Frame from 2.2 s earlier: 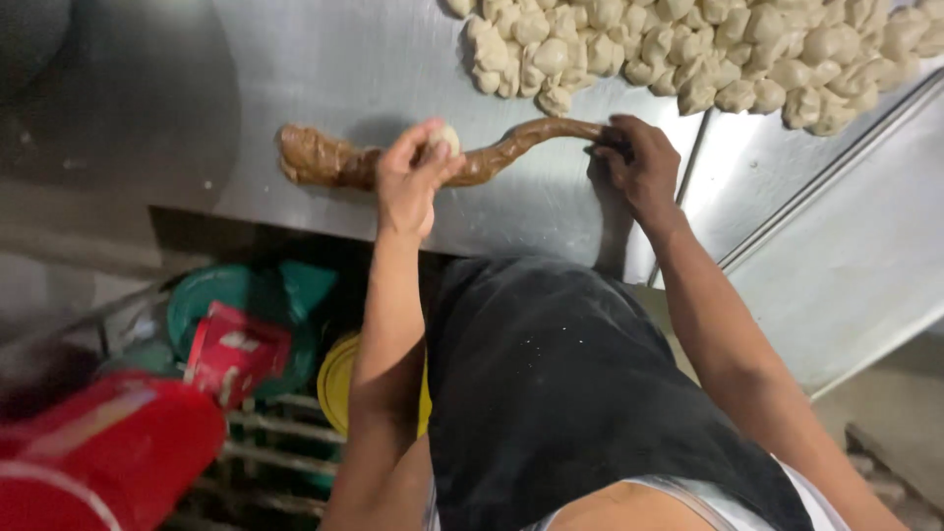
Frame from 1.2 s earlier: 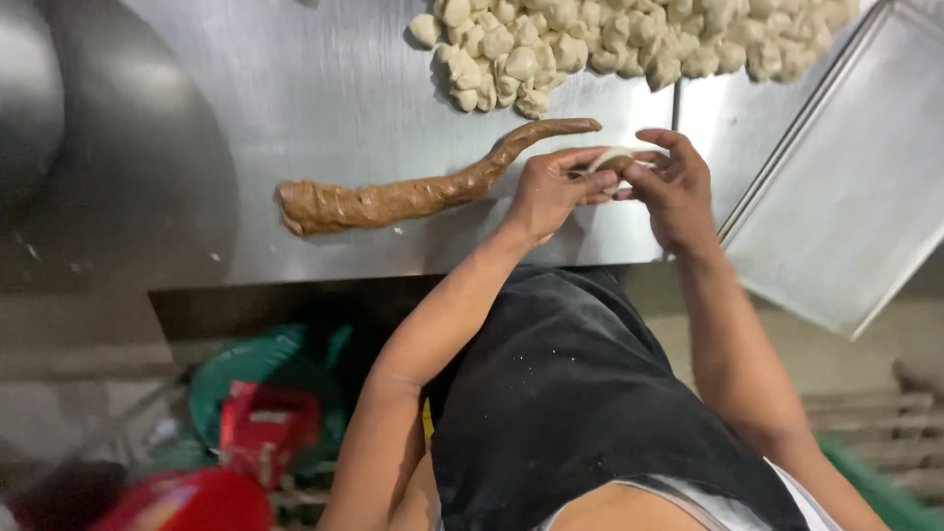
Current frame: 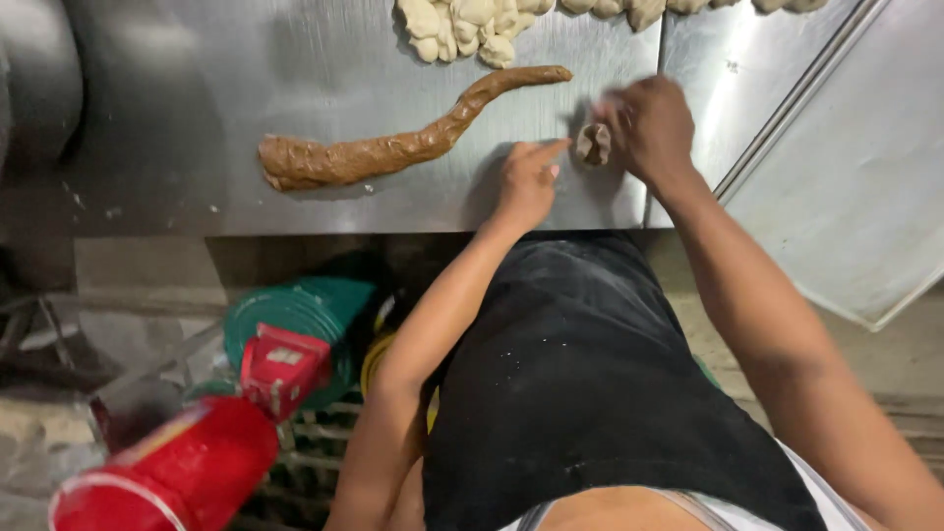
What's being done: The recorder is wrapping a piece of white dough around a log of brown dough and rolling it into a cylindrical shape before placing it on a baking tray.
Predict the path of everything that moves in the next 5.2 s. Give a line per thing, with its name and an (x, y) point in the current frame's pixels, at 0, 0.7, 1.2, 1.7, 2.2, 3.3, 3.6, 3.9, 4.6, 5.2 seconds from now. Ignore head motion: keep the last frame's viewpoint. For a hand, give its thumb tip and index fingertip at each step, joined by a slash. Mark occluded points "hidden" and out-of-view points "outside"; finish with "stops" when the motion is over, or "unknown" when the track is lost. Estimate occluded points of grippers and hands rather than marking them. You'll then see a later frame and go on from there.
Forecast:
white dough piece: (593, 145) (580, 146) (571, 136) hidden hidden (868, 101) outside outside stops
white dough piece: hidden hidden hidden hidden hidden (415, 148) (534, 154) (713, 151) (722, 143) (386, 231)
metal baking tray: (855, 177) (855, 177) (855, 177) (855, 177) (855, 177) (855, 177) (855, 177) (872, 154) (895, 141) (798, 169)
left hand: (555, 169)/(566, 141) (583, 127)/(582, 124) (571, 143)/(569, 124) (560, 137)/(568, 112) (440, 181)/(424, 176) (421, 159)/(406, 130) (535, 165)/(533, 136) (722, 167)/(727, 149) (728, 150)/(726, 128) (375, 235)/(382, 220)
right hand: (598, 113)/(613, 101) (598, 133)/(592, 115) (586, 143)/(582, 131) (591, 159)/(580, 115) (547, 39)/outside (876, 96)/(870, 83) (934, 4)/outside (925, 217)/outside (859, 274)/(937, 282) (472, 90)/(462, 78)

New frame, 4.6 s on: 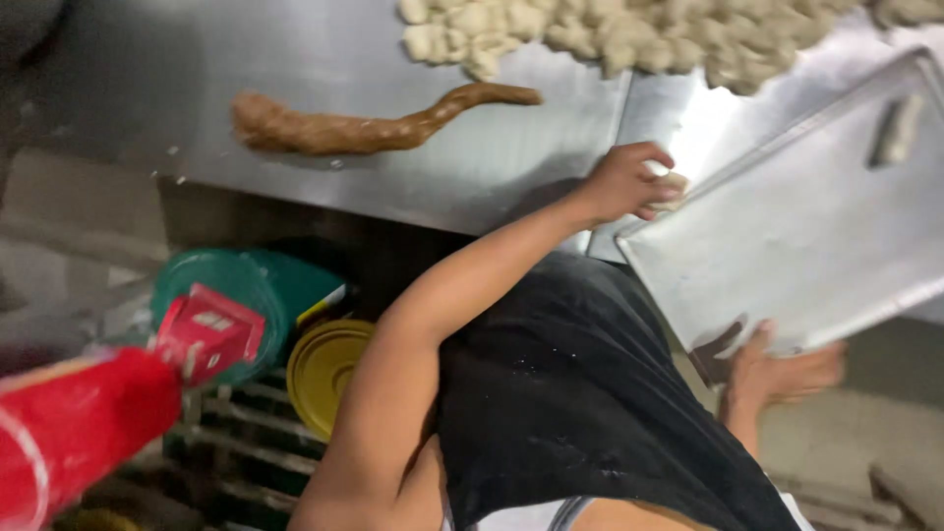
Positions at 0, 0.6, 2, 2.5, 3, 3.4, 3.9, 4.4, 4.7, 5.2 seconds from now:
white dough piece: (668, 190) (246, 216) (498, 148) (463, 127) (445, 136) (451, 126) (443, 120) (503, 122) (541, 123) (611, 126)
metal baking tray: (804, 214) (743, 219) stops
small brown dough piece: hidden hidden (540, 164) (510, 152) (508, 163) hidden hidden hidden hidden hidden
left hand: (672, 196)/(673, 178) (342, 213)/(352, 201) (544, 166)/(526, 157) (479, 178)/(492, 166) (494, 147)/(504, 140) (505, 140)/(510, 107) (495, 154)/(500, 136) (395, 174)/(380, 162) (360, 90)/(348, 84) outside
right hand: (770, 327)/(830, 343) (459, 100)/(452, 86) (565, 172)/(557, 145) (524, 122)/(529, 109) (506, 107)/(516, 76) (521, 144)/(537, 117) (506, 156)/(503, 131) (472, 167)/(522, 117) (450, 88)/(505, 35) (652, 160)/(641, 146)

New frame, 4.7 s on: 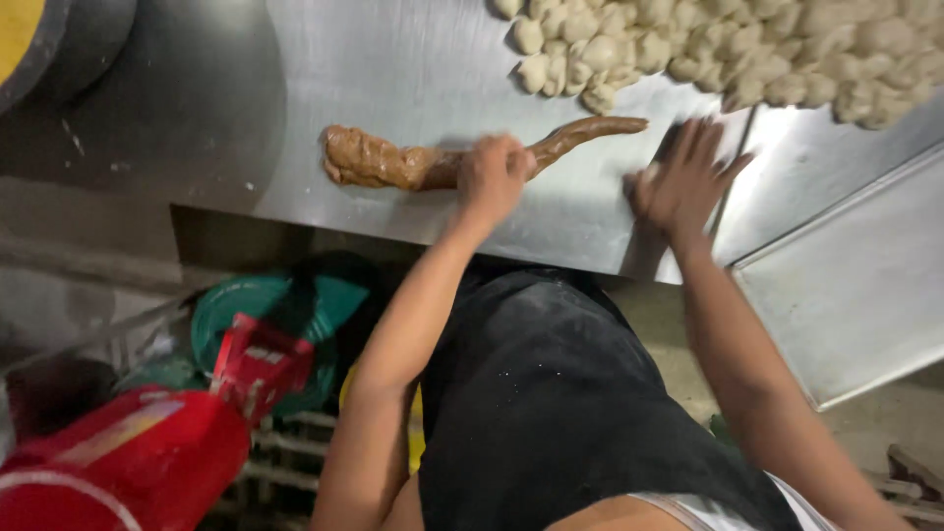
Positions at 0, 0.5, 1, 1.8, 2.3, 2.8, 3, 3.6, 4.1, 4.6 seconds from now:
white dough piece: (776, 238) (847, 250) outside outside outside stops
white dough piece: hidden (561, 32) (597, 211) (462, 255) (568, 154) (656, 205) (646, 217) (647, 202) stops
small brown dough piece: hidden hidden hidden (592, 146) (618, 181) (667, 209) (646, 218) hidden hidden (644, 202)
left hand: (528, 159)/(516, 154) (579, 45)/(547, 9) (598, 220)/(585, 193) (452, 262)/(457, 247) (568, 181)/(573, 149) (667, 221)/(677, 201) (646, 219)/(640, 193) (621, 225)/(648, 204) (551, 219)/(550, 205) (640, 175)/(649, 171)
right hand: (631, 165)/(696, 116) (860, 256)/(835, 235) outside (595, 162)/(587, 148) (624, 197)/(629, 170) (667, 216)/(675, 212) (670, 235)/(667, 209) (667, 202)/(681, 193) (622, 155)/(664, 97) (662, 195)/(661, 167)

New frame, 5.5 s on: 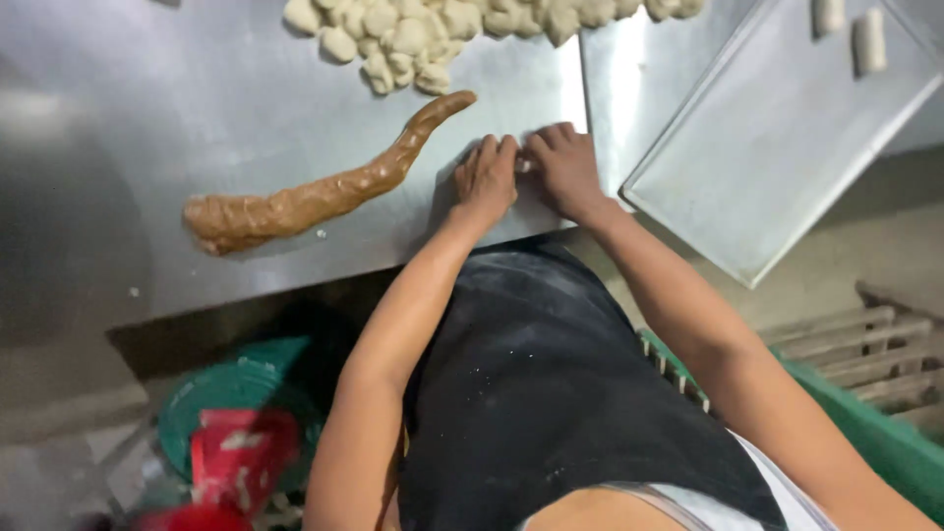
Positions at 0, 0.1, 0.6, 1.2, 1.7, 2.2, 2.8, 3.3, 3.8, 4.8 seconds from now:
white dough piece: (524, 162) (531, 162) (566, 161) (608, 159) (858, 137) hidden hidden hidden (896, 145) (896, 145)
white dough piece: hidden hidden hidden (374, 95) (408, 195) (410, 257) (311, 292) (383, 196) (534, 178) hidden
small brown dough piece: hidden hidden hidden hidden hidden hidden (436, 175) (483, 183) (539, 178) hidden
left hand: (517, 174)/(518, 160) (516, 191)/(517, 160) (399, 259)/(384, 250) (386, 107)/(368, 112) (409, 197)/(400, 185) (410, 258)/(395, 242) (306, 301)/(300, 284) (385, 196)/(387, 186) (530, 177)/(529, 165) (466, 198)/(463, 180)
right hand: (531, 176)/(527, 154) (537, 191)/(528, 156) (477, 106)/(529, 28) (618, 156)/(613, 142) (887, 145)/(904, 143) (519, 143)/(516, 127) (440, 188)/(438, 175) (489, 205)/(485, 174) (536, 176)/(541, 173) (479, 141)/(499, 87)

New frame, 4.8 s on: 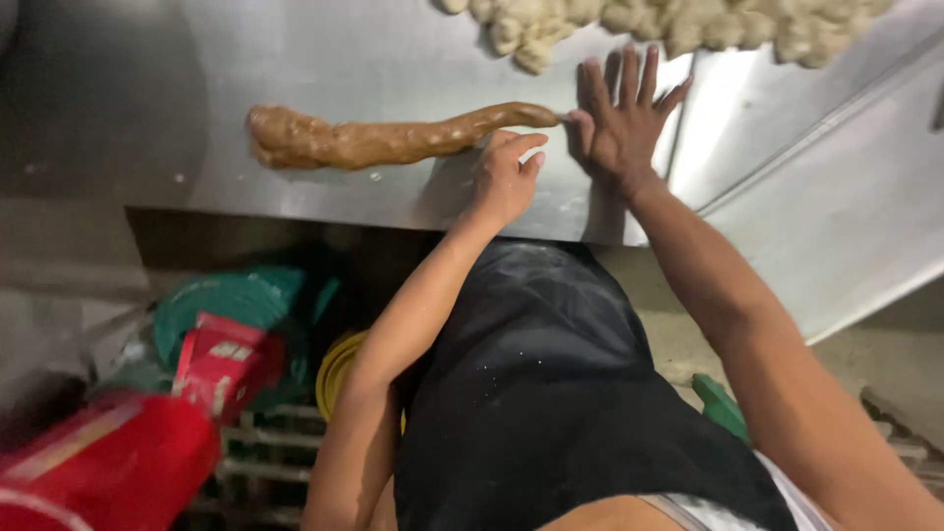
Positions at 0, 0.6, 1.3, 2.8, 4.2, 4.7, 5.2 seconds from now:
white dough piece: hidden (581, 160) (587, 153) (743, 140) (874, 118) stops
white dough piece: hidden hidden hidden (391, 21) (362, 225) (393, 128) (542, 140)
small brown dough piece: hidden hidden hidden hidden (493, 102) (504, 113) (546, 144)
left hand: (545, 159)/(546, 140) (561, 145)/(575, 126) (574, 157)/(577, 132) (396, 37)/(370, 24) (355, 230)/(353, 214) (390, 121)/(390, 110) (542, 146)/(548, 128)
right hand: (576, 102)/(614, 50) (586, 135)/(582, 116) (597, 151)/(589, 127) (764, 144)/(750, 123) (496, 117)/(489, 96) (500, 134)/(505, 98) (545, 140)/(554, 132)

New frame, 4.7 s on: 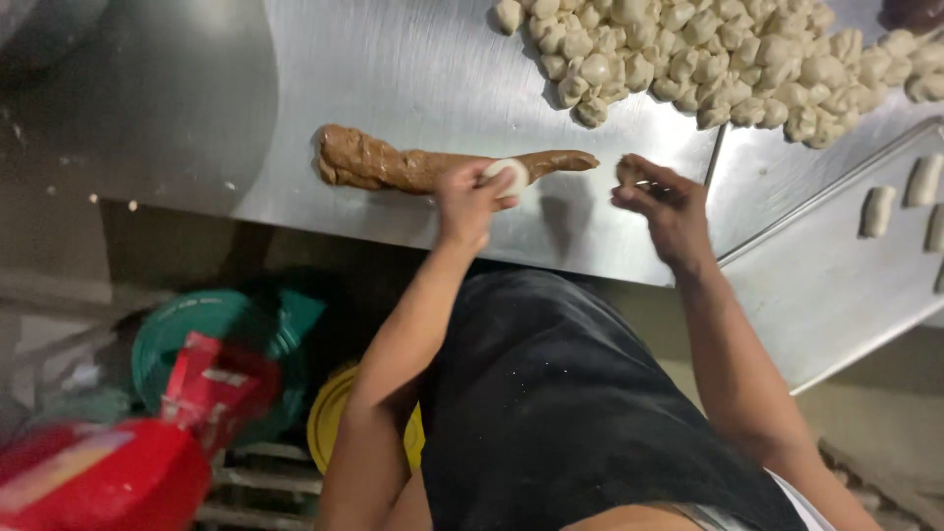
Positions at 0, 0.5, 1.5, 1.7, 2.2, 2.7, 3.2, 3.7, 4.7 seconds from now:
white dough piece: (506, 177) (649, 196) (648, 189) (647, 191) (642, 195) (637, 200) (632, 197) (688, 206) (825, 228)
small brown dough piece: (627, 173) (653, 200) (648, 193) (646, 196) (639, 203) (632, 210) hidden hidden hidden
left hand: (507, 171)/(503, 162) (653, 202)/(652, 187) (625, 211)/(638, 200) (600, 206)/(601, 197) (602, 212)/(597, 210) (633, 193)/(634, 170) (621, 202)/(630, 185) (587, 232)/(574, 216) (609, 225)/(602, 219)
right hand: (623, 190)/(626, 160) (655, 197)/(658, 190) (664, 189)/(670, 187) (650, 139)/(696, 103) (621, 173)/(645, 131) (655, 192)/(661, 173) (653, 203)/(640, 188) (612, 236)/(667, 195) (845, 229)/(821, 213)

